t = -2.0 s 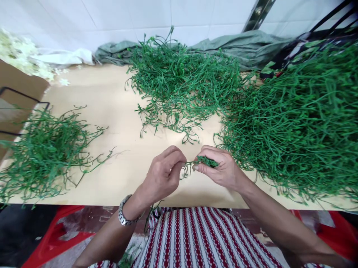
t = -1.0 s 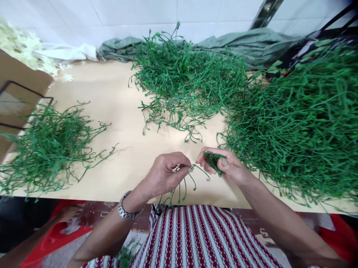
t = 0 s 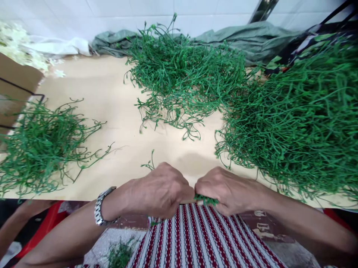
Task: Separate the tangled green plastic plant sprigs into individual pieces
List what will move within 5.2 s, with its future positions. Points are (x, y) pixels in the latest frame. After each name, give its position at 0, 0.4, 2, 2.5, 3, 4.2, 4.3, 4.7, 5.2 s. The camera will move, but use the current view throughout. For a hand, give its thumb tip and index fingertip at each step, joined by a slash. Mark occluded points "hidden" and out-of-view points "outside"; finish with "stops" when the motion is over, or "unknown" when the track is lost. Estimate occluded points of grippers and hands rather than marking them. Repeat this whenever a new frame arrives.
small bunch of green plastic sprigs: (207, 199) (234, 183) hidden hidden hidden hidden hidden hidden hidden
branched green plastic sprig: (168, 195) (161, 192) hidden (178, 157) (174, 156) (181, 177) (173, 176) (178, 166) (174, 171)
left hand: (175, 193)/(175, 206) (172, 171)/(179, 185) unknown
right hand: (209, 195)/(206, 202) (227, 184)/(231, 194) unknown

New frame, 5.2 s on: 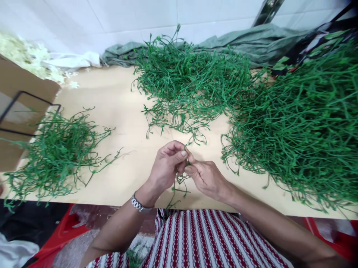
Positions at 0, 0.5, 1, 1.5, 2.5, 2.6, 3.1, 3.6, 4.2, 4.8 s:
branched green plastic sprig: (181, 177) (180, 175) (174, 174) (173, 181) (169, 176) (169, 174) (159, 161) (159, 153) (167, 162) (168, 170)
small bunch of green plastic sprigs: (202, 160) (206, 161) (211, 162) (189, 173) (184, 173) (183, 172) (170, 165) (171, 152) (183, 156) (188, 160)
left hand: (190, 153)/(185, 153) (182, 146)/(175, 145) (180, 142)/(175, 142) (184, 146)/(181, 146) (181, 142)/(176, 142) (178, 138)/(174, 138) (153, 122)/(145, 125) (146, 111)/(144, 112) (174, 152)/(176, 151) (178, 161)/(175, 161)
right hand: (184, 167)/(183, 173) (182, 176)/(187, 184) (200, 150)/(194, 154) (179, 186)/(173, 177) (177, 181)/(172, 180) (176, 178)/(174, 180) (169, 163)/(170, 170) (172, 155)/(175, 165) (173, 158)/(174, 162) (182, 160)/(177, 160)

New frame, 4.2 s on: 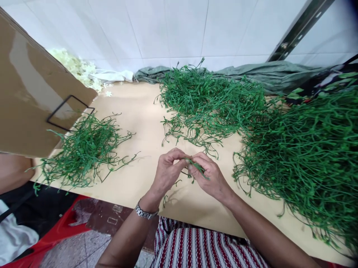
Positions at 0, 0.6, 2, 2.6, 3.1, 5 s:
branched green plastic sprig: (182, 170) (183, 178) (177, 183) (191, 185) (185, 185) hidden
small bunch of green plastic sprigs: (198, 167) (202, 171) (216, 183) (198, 173) (199, 177) outside
left hand: (190, 161)/(193, 160) (192, 170)/(190, 170) (188, 183)/(186, 186) (193, 171)/(194, 173) (189, 166)/(189, 171) unknown
right hand: (189, 167)/(189, 171) (196, 170)/(191, 169) (218, 181)/(214, 186) (189, 175)/(189, 173) (190, 179)/(190, 186) (342, 163)/(337, 158)

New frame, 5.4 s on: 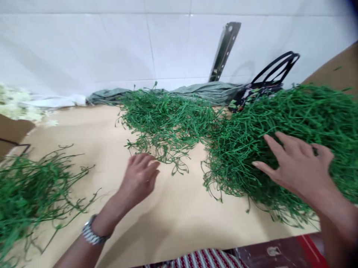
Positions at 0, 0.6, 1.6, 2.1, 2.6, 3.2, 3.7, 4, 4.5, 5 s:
tangled strand of green plastic sprigs: (177, 162) (174, 174) (175, 201) (173, 204) (176, 203) (169, 195) (166, 207) (167, 208) (171, 211) (171, 217)
left hand: (154, 170)/(158, 167) (171, 178)/(174, 181) (153, 196)/(161, 188) (162, 205)/(172, 202) (169, 211)/(174, 204) (161, 201)/(164, 210) (160, 203)/(164, 200) (165, 209)/(168, 212) (167, 209)/(169, 215) (167, 210)/(168, 225)
right hand: (257, 158)/(267, 136) (212, 187)/(205, 182) (187, 194)/(191, 204) (177, 201)/(177, 202) (175, 198)/(172, 202) (180, 223)/(168, 221) (178, 202)/(172, 203) (176, 201)/(170, 206) (172, 206)/(170, 207) (170, 214)/(163, 205)

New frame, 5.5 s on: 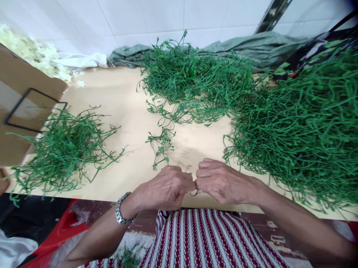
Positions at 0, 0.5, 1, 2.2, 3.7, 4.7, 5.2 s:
tangled strand of green plastic sprigs: (195, 186) (174, 176) (192, 161) (195, 191) (186, 172) (191, 160) (190, 161)
few green plastic sprig pieces: hidden (228, 164) (198, 150) (202, 192) (198, 163) hidden hidden
left hand: (179, 190)/(182, 199) (177, 174)/(181, 184) (192, 163)/(194, 164) (184, 192)/(182, 202) (185, 151)/(181, 154) (189, 144)/(186, 147) (195, 145)/(194, 144)
right hand: (201, 185)/(208, 196) (223, 170)/(219, 175) (196, 153)/(187, 152) (204, 187)/(208, 198) (186, 165)/(188, 174) (276, 135)/(281, 127) (188, 168)/(186, 162)

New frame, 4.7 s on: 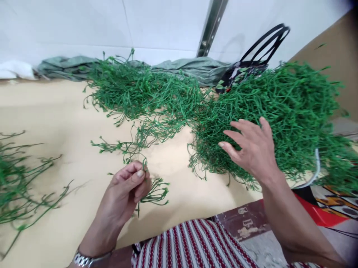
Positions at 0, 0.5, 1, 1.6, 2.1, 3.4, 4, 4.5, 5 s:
tangled strand of green plastic sprigs: (150, 189) (149, 190) (155, 184) (149, 195) (153, 186) (129, 196) (140, 184) (137, 189) (141, 190)
left hand: (146, 171)/(144, 174) (148, 174)/(148, 173) (156, 193)/(156, 184) (150, 195)/(148, 201) (152, 192)/(153, 197) (136, 240)/(135, 249) (142, 197)/(142, 197) (146, 206)/(139, 209) (144, 209)/(142, 214)
right hand: (223, 143)/(225, 135) (151, 196)/(148, 189) (155, 192)/(155, 198) (155, 195)/(152, 186) (156, 189)/(154, 188) unknown

